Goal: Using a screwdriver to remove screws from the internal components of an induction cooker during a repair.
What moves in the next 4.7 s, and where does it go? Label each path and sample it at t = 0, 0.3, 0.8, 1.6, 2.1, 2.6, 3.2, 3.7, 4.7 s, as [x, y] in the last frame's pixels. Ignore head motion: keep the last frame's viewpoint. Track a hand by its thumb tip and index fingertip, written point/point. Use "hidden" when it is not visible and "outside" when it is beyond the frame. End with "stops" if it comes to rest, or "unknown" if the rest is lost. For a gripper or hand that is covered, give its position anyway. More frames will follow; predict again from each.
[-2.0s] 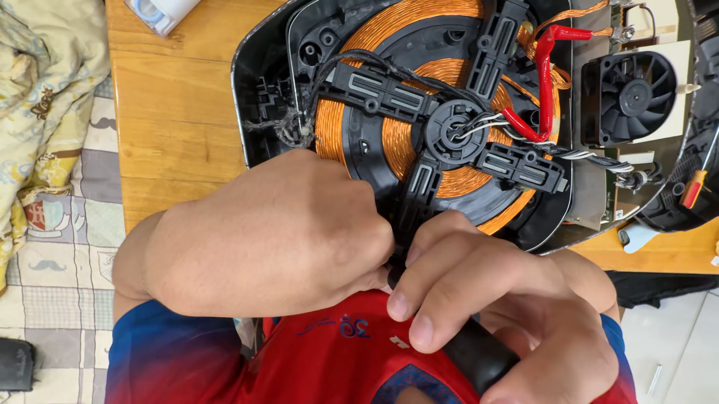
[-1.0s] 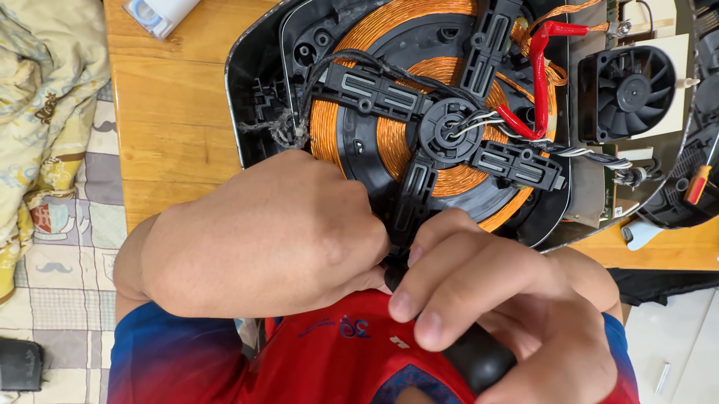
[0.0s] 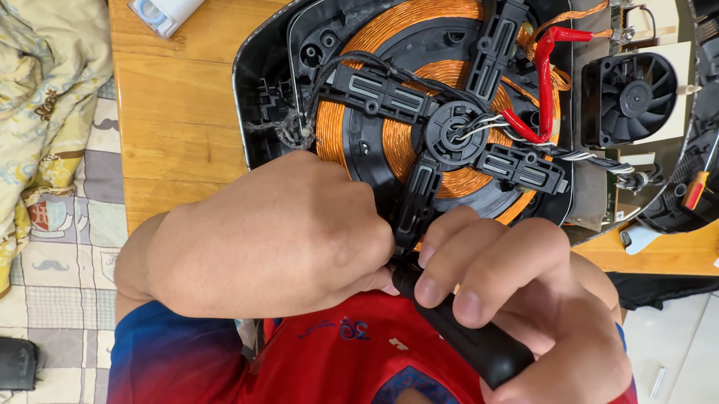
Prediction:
right hand: [428, 397]/[499, 376] outside/[508, 403] outside outside outside outside outside [427, 389]/[506, 380] [448, 375]/[510, 383]

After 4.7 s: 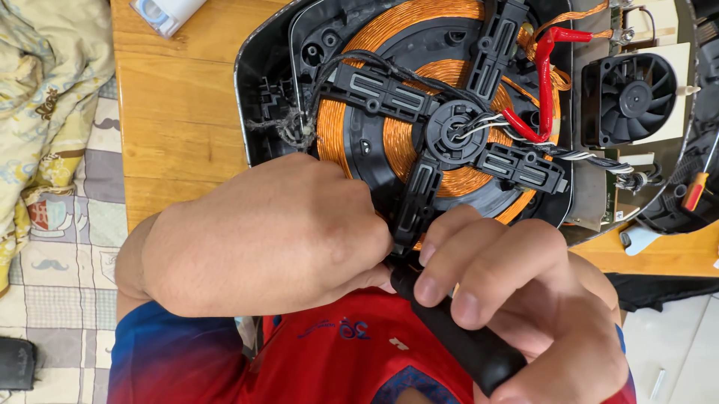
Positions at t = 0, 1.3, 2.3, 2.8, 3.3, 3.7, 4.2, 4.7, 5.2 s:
black-handled screwdriver: [449, 323] [444, 323] [440, 319] [436, 316] [436, 320] [434, 315] [438, 314] stops
left hand: [387, 274]/[346, 258] [382, 280]/[362, 246] [392, 277]/[371, 245] [392, 273]/[375, 245] [393, 275]/[376, 244] [401, 273]/[378, 247] [392, 270]/[379, 247] [390, 268]/[383, 242] [380, 261]/[374, 251]
right hand: [444, 375]/[506, 383] [410, 365]/[505, 345] [442, 377]/[489, 390] [462, 395]/[488, 391] [465, 394]/[481, 393] [451, 383]/[480, 388] [472, 389]/[493, 387] [444, 375]/[488, 389] [435, 383]/[472, 390]

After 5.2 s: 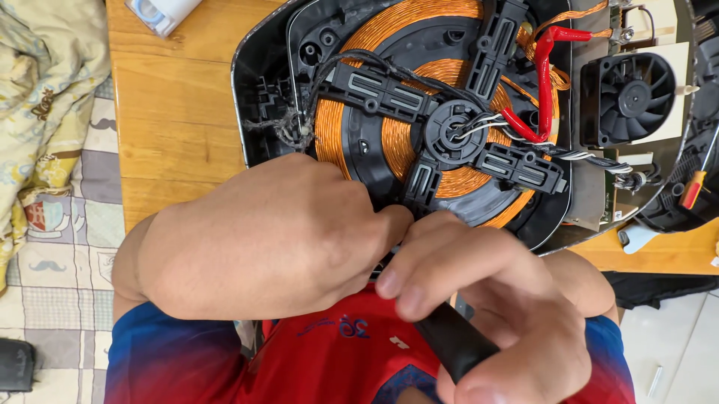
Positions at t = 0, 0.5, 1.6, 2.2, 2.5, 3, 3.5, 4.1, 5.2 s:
black-handled screwdriver: [435, 320] [436, 327] [435, 329] [439, 328] [439, 330] [442, 331] [437, 331] [454, 325] [453, 328]
right hand: [429, 384]/[464, 392] [453, 399]/[464, 403] [391, 392]/[471, 382] [440, 383]/[468, 386] [477, 397]/outside [482, 401]/[474, 400] [437, 403]/[465, 397] outside outside

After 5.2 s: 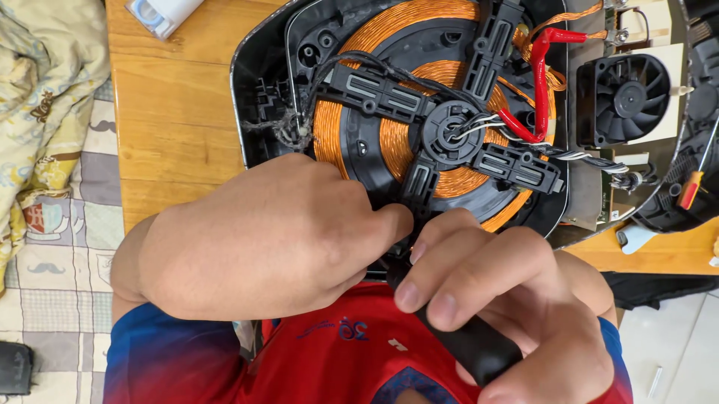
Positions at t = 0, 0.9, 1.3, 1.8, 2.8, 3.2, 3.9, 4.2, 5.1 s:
left hand: [366, 258]/[373, 240] [364, 255]/[368, 241] [369, 251]/[372, 240] [372, 253]/[372, 242] [365, 255]/[364, 241] [367, 252]/[375, 240] [375, 251]/[371, 237] [378, 249]/[367, 245] [365, 249]/[365, 240]
right hand: [483, 402]/[493, 402] [449, 373]/[499, 390] [505, 397]/[496, 395] outside/[493, 402] [483, 402]/[485, 397] [423, 366]/[487, 385] [426, 349]/[451, 345] [382, 350]/[436, 313] [371, 324]/[434, 298]

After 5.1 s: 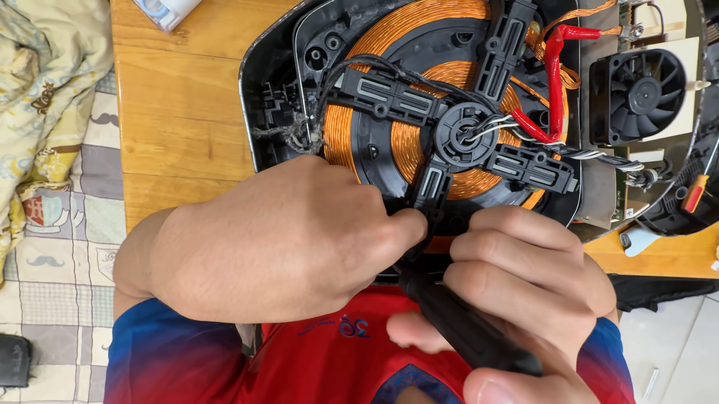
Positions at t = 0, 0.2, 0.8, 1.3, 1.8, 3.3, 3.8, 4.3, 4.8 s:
black-handled screwdriver: [456, 320] [461, 320] [465, 317] [456, 316] [453, 318] [455, 342] [472, 342] [483, 350] [495, 360]
left hand: [374, 254]/[374, 245] [377, 256]/[372, 243] [383, 252]/[378, 243] [373, 256]/[375, 245] [379, 258]/[377, 246] [369, 297]/[395, 244] [368, 297]/[371, 287] [373, 291]/[397, 259] [378, 294]/[393, 269]
right hand: [378, 331]/[445, 307] [405, 311]/[429, 276] [414, 312]/[432, 273] [411, 304]/[430, 286] [400, 298]/[424, 274] [409, 380]/[453, 302] outside/[489, 400] outside outside

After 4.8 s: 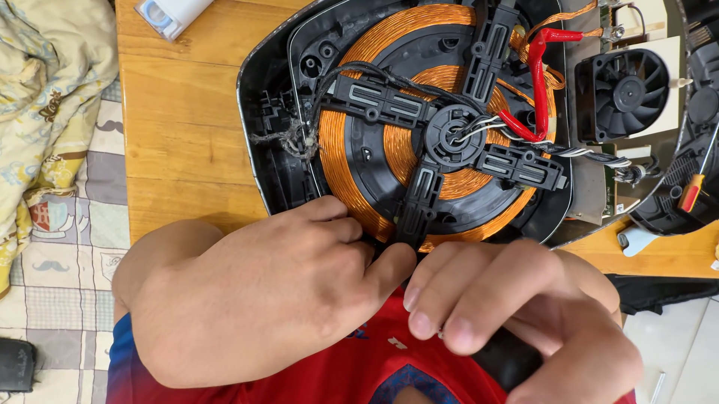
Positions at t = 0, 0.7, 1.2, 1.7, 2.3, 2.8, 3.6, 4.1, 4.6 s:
black-handled screwdriver: [477, 342] [476, 352] [470, 347] [475, 338] [469, 339] [462, 341] [452, 333] [455, 330] [462, 330]
left hand: [372, 290]/[387, 266] [374, 295]/[390, 277] [374, 289]/[385, 276] [375, 293]/[392, 261] [375, 294]/[381, 273] [377, 291]/[380, 275] [364, 285]/[384, 249] [360, 291]/[363, 276] [358, 293]/[365, 279]
right hand: outside/[517, 403] [484, 393]/[516, 401] [509, 316]/[476, 352] [436, 379]/[474, 322] [407, 331]/[433, 316] [400, 302]/[421, 296] [389, 315]/[415, 312] [403, 376]/[411, 307] [400, 319]/[419, 337]

